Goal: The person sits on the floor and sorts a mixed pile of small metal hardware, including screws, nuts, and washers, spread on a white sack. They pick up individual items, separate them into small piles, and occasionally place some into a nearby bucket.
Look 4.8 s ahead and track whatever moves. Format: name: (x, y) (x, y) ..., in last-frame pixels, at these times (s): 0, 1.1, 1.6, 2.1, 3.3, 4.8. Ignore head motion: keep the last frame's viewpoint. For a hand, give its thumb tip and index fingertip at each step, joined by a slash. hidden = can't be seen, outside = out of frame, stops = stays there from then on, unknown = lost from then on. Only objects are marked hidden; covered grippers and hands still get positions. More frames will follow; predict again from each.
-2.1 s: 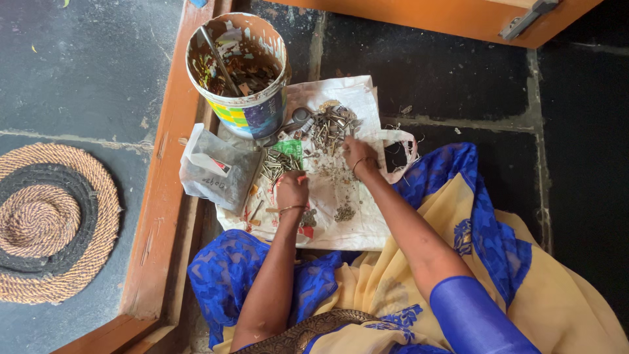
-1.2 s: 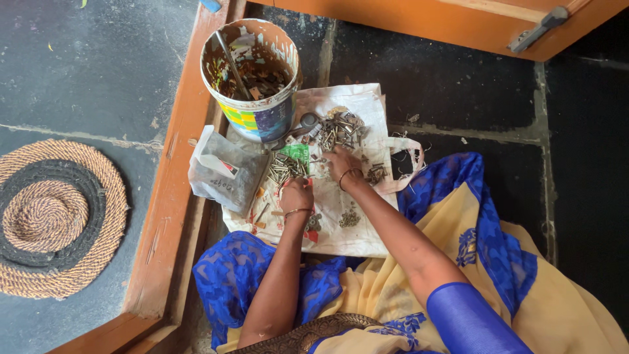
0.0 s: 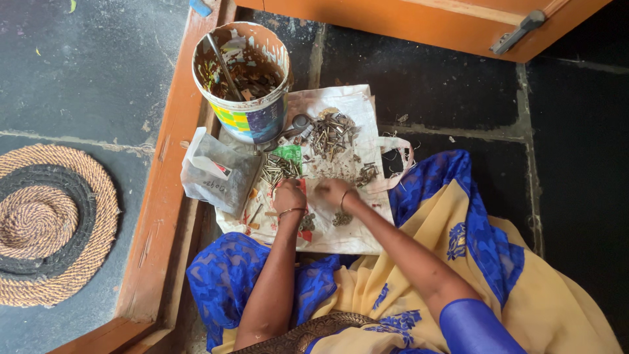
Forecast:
mixed pile of screws and small hardware: (332, 135) (331, 140) (332, 148) stops
left hand: (295, 189)/(298, 184) (303, 192)/(308, 182) (303, 192)/(306, 185) (302, 190)/(305, 186) (322, 174)/(317, 168) (306, 177)/(302, 173)
right hand: (316, 192)/(316, 192) (332, 154)/(328, 144) (348, 144)/(340, 142) (323, 150)/(320, 143) (358, 173)/(348, 169) (313, 171)/(313, 169)

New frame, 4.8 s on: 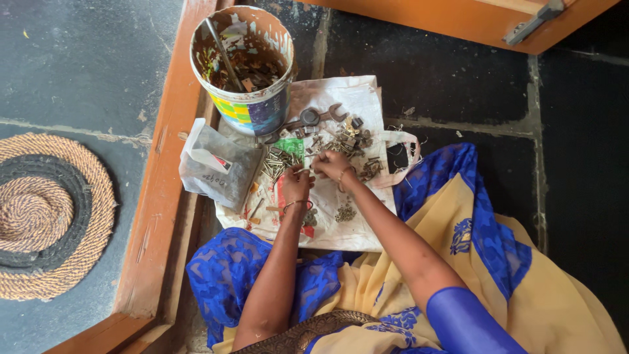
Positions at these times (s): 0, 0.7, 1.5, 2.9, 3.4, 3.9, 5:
left hand: (307, 171)/(302, 167) (348, 206)/(349, 200) (315, 175)/(314, 174) (320, 169)/(321, 166) (277, 163)/(276, 164) (281, 161)/(267, 155) (317, 170)/(320, 165)
right hand: (314, 165)/(314, 163) (339, 179)/(354, 193) (369, 146)/(370, 144) (333, 168)/(330, 169) (348, 139)/(345, 136) (347, 140)/(334, 129) (352, 148)/(344, 139)

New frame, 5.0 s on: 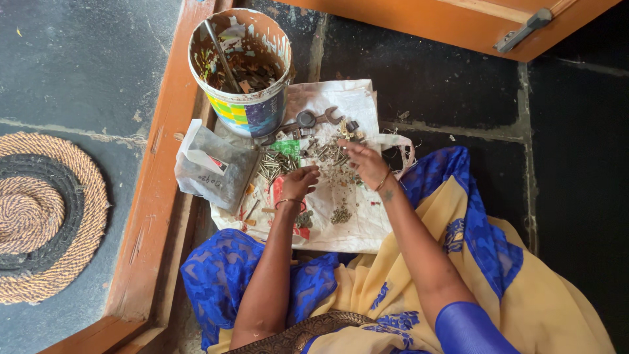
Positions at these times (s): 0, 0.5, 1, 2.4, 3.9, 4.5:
left hand: (314, 174)/(316, 169) (304, 176)/(306, 174) (276, 164)/(266, 158) (323, 186)/(324, 184) (318, 192)/(316, 188) (319, 193)/(317, 188)
right hand: (349, 153)/(342, 144) (326, 181)/(321, 167) (359, 159)/(356, 146) (331, 191)/(329, 187) (347, 134)/(349, 125) (364, 129)/(359, 120)

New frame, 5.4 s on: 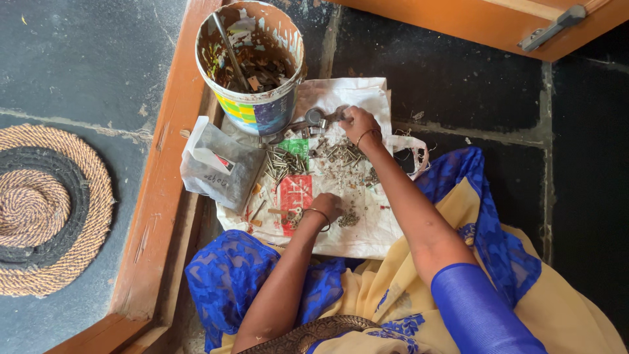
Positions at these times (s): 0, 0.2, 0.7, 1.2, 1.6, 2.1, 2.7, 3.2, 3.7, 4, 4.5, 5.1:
mixed pile of screws and small hardware: (343, 153) (343, 153) (350, 151) (356, 150) (351, 154) stops
small dark metal bracket: hidden hidden hidden hidden hidden (372, 141) (335, 131) hidden hidden hidden hidden hidden
right hand: (339, 122)/(345, 112) (340, 123)/(342, 117) (324, 150)/(318, 143) (347, 161)/(347, 157) (394, 137)/(394, 133) (375, 147)/(373, 144) (341, 131)/(340, 127) (372, 130)/(372, 128) (374, 161)/(369, 149) (377, 152)/(376, 149) (384, 154)/(381, 151) (337, 126)/(335, 124)

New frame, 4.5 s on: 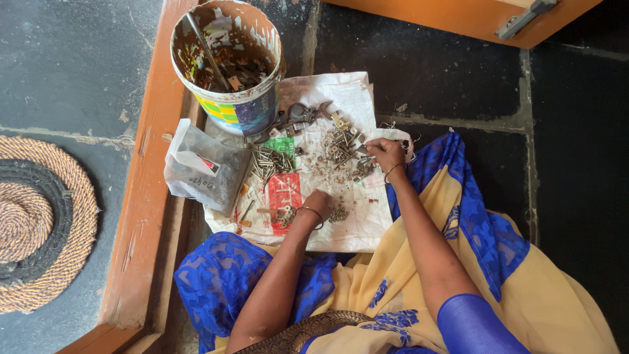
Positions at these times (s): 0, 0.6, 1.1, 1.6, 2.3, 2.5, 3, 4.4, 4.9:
left hand: (329, 206)/(327, 205) (332, 207)/(326, 205) (328, 206)/(325, 205) (327, 206)/(326, 205) (329, 206)/(324, 205) (330, 206)/(325, 205) (328, 205)/(323, 204) (323, 234)/(330, 216) (343, 266)/(340, 264)
right hand: (369, 147)/(366, 144) (321, 122)/(320, 120) (349, 122)/(346, 118) (344, 141)/(338, 137) (342, 146)/(343, 143) (345, 134)/(350, 121) (320, 119)/(318, 116) (380, 234)/(389, 229) (426, 246)/(415, 234)

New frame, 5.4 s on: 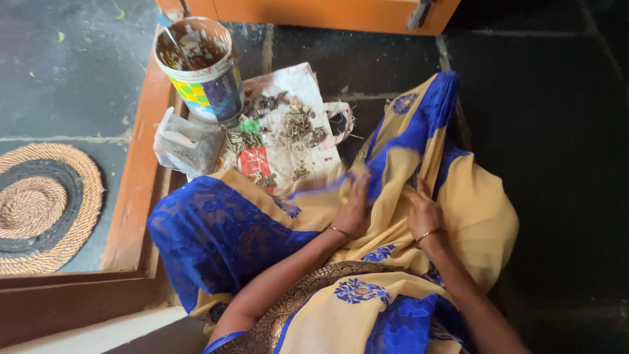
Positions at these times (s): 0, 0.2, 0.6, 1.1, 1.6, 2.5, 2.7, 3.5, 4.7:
left hand: (371, 205)/(365, 178) (387, 238)/(394, 228) (366, 213)/(367, 206) (420, 266)/(426, 255) (403, 258)/(423, 242) (354, 202)/(357, 171) (358, 212)/(364, 190) (351, 210)/(357, 199) (355, 187)/(348, 161)
right hand: (415, 203)/(405, 191) (414, 211)/(402, 196) (435, 132)/(453, 122) (450, 121)/(449, 130) (458, 113)/(476, 116) (455, 112)/(462, 96) (392, 117)/(393, 102) (426, 36)/(438, 35) (449, 59)/(460, 54)

